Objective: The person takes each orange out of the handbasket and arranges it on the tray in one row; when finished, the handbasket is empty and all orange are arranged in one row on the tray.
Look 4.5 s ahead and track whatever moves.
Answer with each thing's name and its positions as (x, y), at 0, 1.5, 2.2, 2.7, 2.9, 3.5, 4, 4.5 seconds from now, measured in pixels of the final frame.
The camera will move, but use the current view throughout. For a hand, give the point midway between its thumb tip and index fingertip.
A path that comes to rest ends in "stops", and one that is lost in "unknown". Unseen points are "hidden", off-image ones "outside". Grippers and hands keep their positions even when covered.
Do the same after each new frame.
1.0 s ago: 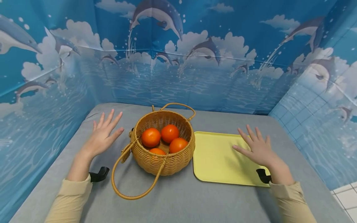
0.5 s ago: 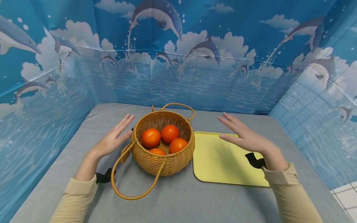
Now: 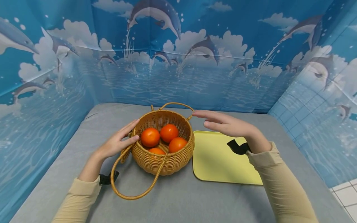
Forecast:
right hand: (204, 119) (162, 145) (159, 148) (159, 149) (160, 149) (161, 151) (161, 150) (159, 149)

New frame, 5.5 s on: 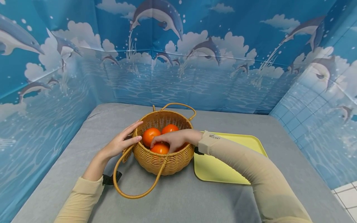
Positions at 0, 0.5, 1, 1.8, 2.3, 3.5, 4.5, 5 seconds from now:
orange: (160, 149) (159, 147) (163, 142) (188, 123) (204, 127) (205, 140) stops
right hand: (164, 153) (164, 150) (168, 141) (196, 119) (212, 124) (212, 137) stops

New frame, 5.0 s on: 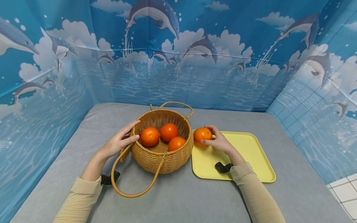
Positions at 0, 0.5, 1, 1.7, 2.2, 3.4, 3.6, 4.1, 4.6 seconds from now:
right hand: (208, 133) (207, 132) (207, 132) (212, 120) (203, 108) (171, 136) (172, 141) (174, 144) (175, 143)

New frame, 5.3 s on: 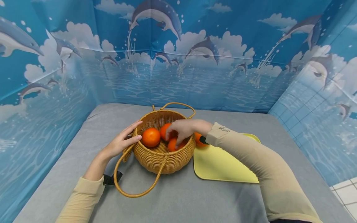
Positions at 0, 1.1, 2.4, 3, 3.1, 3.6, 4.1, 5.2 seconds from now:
orange: (176, 144) (174, 144) (191, 120) (218, 119) (221, 122) (225, 131) (223, 136) (220, 139)
right hand: (177, 144) (178, 146) (198, 117) (225, 114) (227, 116) (233, 126) (230, 131) (228, 133)

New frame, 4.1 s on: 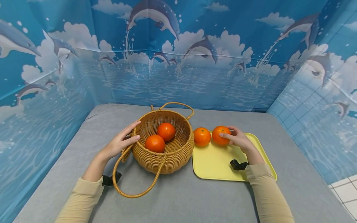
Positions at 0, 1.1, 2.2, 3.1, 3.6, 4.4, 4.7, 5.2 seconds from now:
right hand: (229, 131) (226, 133) (226, 135) (216, 111) (187, 113) (163, 139) (162, 142) (162, 144)

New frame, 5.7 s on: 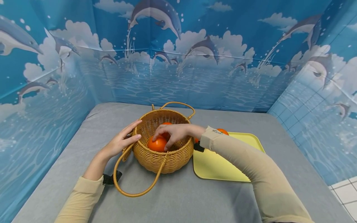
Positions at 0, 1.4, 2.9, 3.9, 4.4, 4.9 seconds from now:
orange: (158, 144) (162, 145) (162, 141) (201, 124) (231, 123) (240, 127)
right hand: (164, 145) (167, 147) (165, 142) (209, 122) (237, 121) (245, 124)

